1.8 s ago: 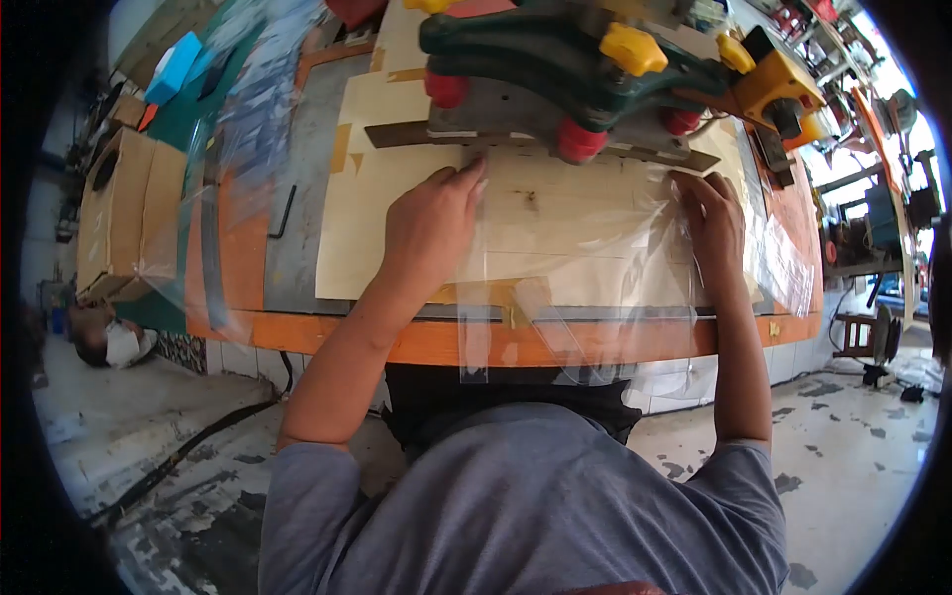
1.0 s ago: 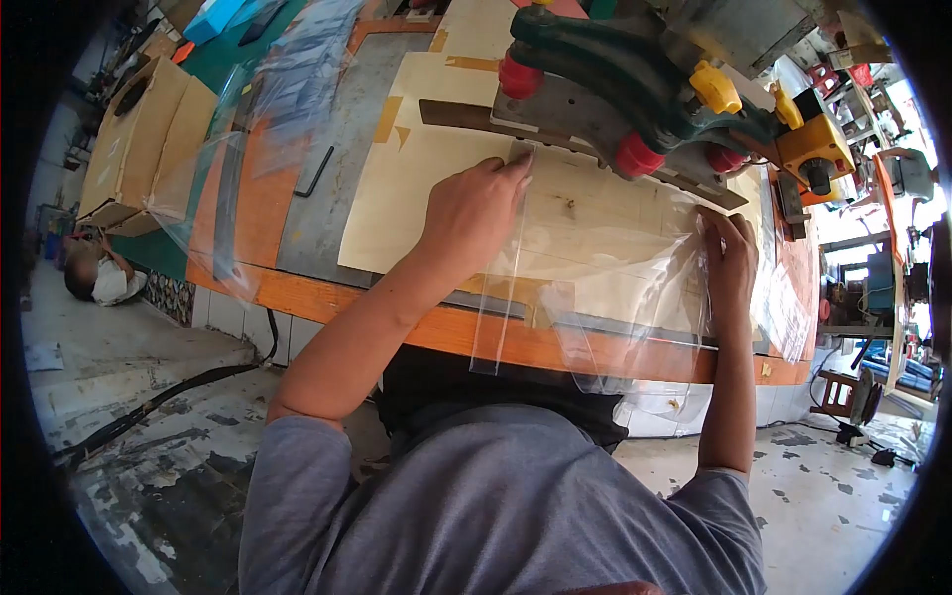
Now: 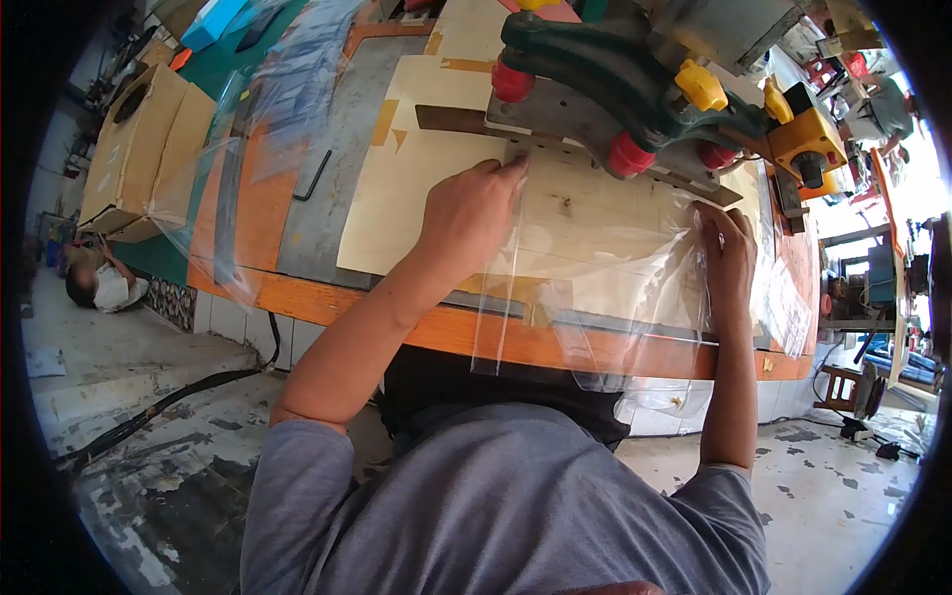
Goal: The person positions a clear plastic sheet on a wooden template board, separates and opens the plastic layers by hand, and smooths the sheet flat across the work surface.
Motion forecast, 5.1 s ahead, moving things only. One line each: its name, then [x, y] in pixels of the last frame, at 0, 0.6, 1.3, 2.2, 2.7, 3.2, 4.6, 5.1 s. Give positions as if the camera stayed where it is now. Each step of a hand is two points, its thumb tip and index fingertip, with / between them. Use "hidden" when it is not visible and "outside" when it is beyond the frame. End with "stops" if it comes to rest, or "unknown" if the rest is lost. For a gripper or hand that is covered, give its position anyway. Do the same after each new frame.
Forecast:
left hand: [518, 183]/[524, 162] [515, 182]/[527, 157] [513, 181]/[525, 157] [511, 181]/[525, 159] [512, 186]/[521, 163] [529, 195]/[518, 168] [523, 211]/[516, 190] [520, 213]/[516, 190]
right hand: [707, 222]/[703, 206] [708, 223]/[703, 207] [707, 222]/[702, 206] [708, 223]/[702, 206] [709, 229]/[704, 210] [695, 243]/[704, 215] [697, 262]/[704, 235] [694, 265]/[703, 238]

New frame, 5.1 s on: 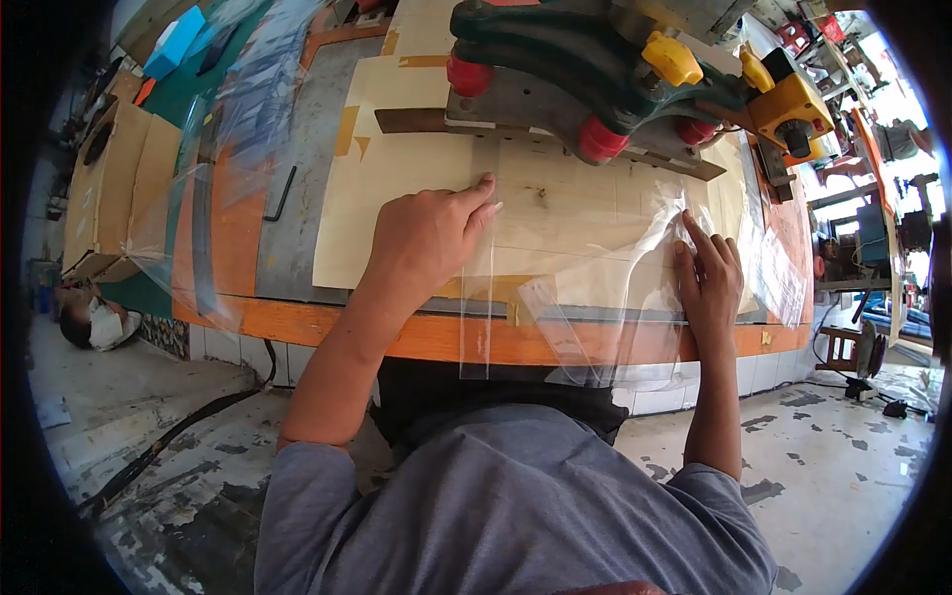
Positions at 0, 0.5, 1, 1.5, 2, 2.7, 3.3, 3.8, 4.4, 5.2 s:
left hand: [492, 210]/[487, 186] [491, 212]/[488, 185] [490, 213]/[487, 183] [491, 215]/[488, 183] [490, 214]/[489, 183] [489, 215]/[488, 183] [491, 215]/[488, 182] [488, 215]/[487, 183] [481, 193]/[461, 163] [487, 196]/[477, 200]

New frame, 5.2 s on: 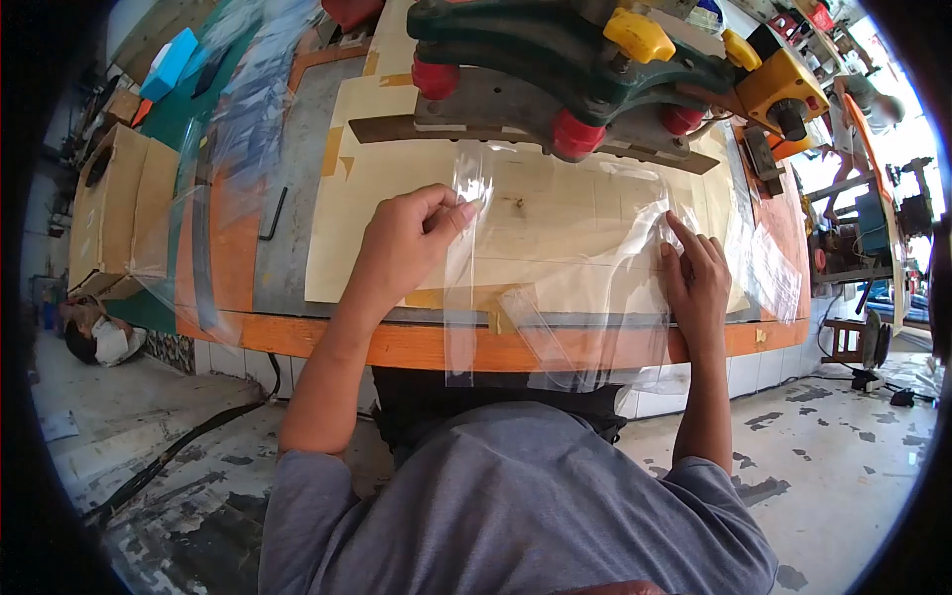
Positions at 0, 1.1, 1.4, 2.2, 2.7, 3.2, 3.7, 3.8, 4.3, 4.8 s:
clear plastic bag: [559, 271] [558, 281] [562, 291] [557, 367] [553, 378] [526, 348] [489, 328] [482, 328] [479, 330] [579, 406]
left hand: [465, 209]/[457, 213] [442, 264]/[443, 276] [463, 338]/[464, 325] [561, 432]/[599, 394] [576, 439]/[593, 235] [250, 366]/[311, 116] [249, 282]/[273, 199] [236, 248]/[260, 188] [268, 343]/[387, 158] [550, 412]/[582, 415]
right hand: [670, 247]/[673, 213] [692, 240]/[709, 212] [687, 248]/[696, 225] [713, 316]/[722, 287] [669, 398]/[716, 264] [708, 386]/[664, 354] [699, 351]/[686, 371] [706, 344]/[695, 363] [725, 336]/[720, 346] [762, 311]/[759, 319]

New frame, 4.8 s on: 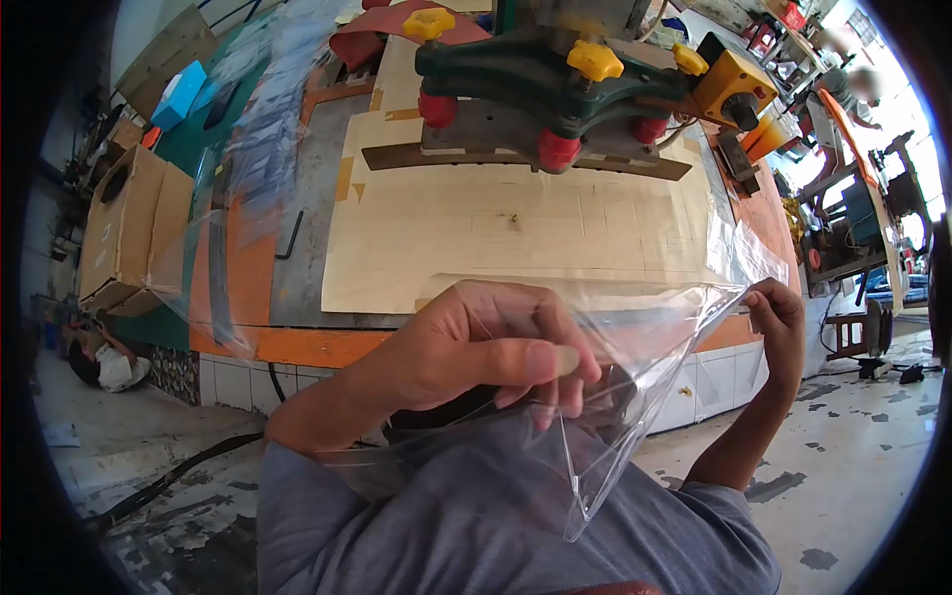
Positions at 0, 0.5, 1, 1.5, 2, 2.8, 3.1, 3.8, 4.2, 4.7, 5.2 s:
clear plastic bag: [580, 387] [570, 356] [573, 338] [590, 327] [611, 349] [667, 328] [695, 327] [664, 320] [707, 304] [731, 285] [656, 295]
left hand: [547, 346]/[578, 367] [483, 253]/[529, 283] [514, 277]/[515, 294] [521, 298]/[507, 270] [533, 360]/[526, 364] [624, 296]/[646, 276] [650, 282]/[667, 263] [652, 279]/[622, 196] [597, 302]/[599, 275] [526, 278]/[511, 271] [483, 190]/[483, 204]
right hand: [746, 293]/[745, 302] [735, 300]/[737, 312] [744, 302]/[747, 317] [757, 304]/[759, 314] [765, 298]/[765, 313] [785, 251]/[768, 226] [675, 314]/[695, 248] [689, 287]/[693, 276] [797, 199]/[798, 199] [877, 165]/[861, 142] [835, 242]/[833, 246]

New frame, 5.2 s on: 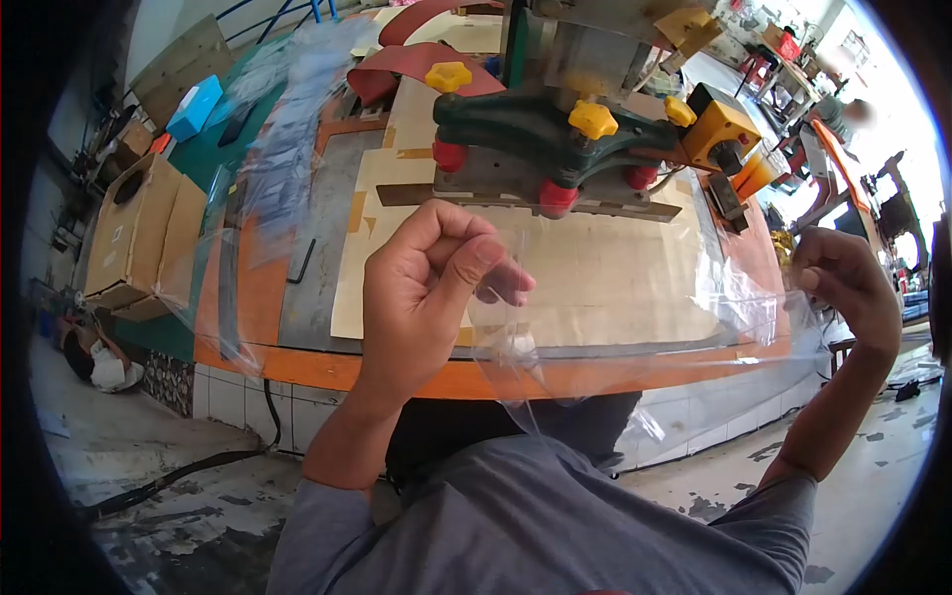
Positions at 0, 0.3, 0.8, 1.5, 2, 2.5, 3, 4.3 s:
clear plastic bag: [640, 327] [677, 333] [675, 358] [656, 350] [665, 362] [658, 369] [652, 371] [573, 346]
left hand: [494, 237]/[493, 248] [577, 234]/[567, 249] [602, 258]/[599, 262] [583, 260]/[586, 273] [593, 295]/[595, 277] [595, 296]/[592, 275] [595, 294]/[597, 272] [369, 246]/[393, 243]
right hand: [808, 274]/[808, 277] [741, 283]/[736, 230] [664, 271]/[675, 258] [659, 278]/[675, 241] [661, 267]/[680, 265] [661, 282]/[680, 279] [654, 270]/[644, 281] [767, 302]/[741, 286]

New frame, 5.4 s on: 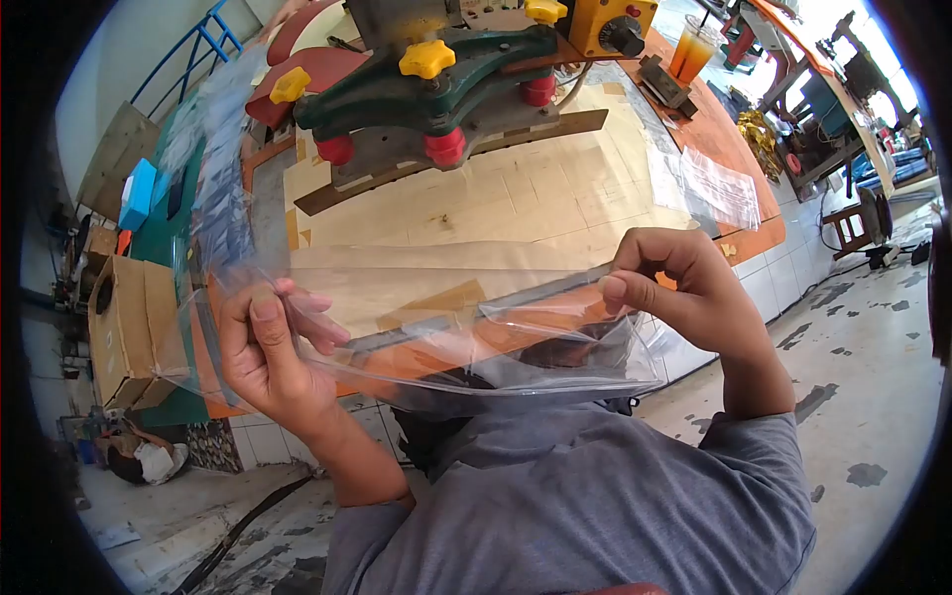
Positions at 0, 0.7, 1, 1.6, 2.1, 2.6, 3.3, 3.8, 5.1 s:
clear plastic bag: [454, 324] [501, 300] [489, 306] [483, 321] [481, 311] [480, 312] [484, 309] [527, 268] [499, 280]
left hand: [252, 295]/[271, 278] [294, 284]/[318, 280] [321, 268]/[355, 272] [336, 262]/[372, 270] [309, 256]/[341, 262] [294, 261]/[326, 267] [299, 280]/[327, 286] [368, 258]/[382, 280] [382, 253]/[374, 266]
right hand: [603, 291]/[612, 295] [658, 217]/[681, 216] [637, 245]/[630, 228] [596, 293]/[602, 269] [613, 271]/[625, 263] [620, 266]/[624, 263] [632, 236]/[648, 248] [612, 153]/[632, 158] [568, 159]/[555, 157]

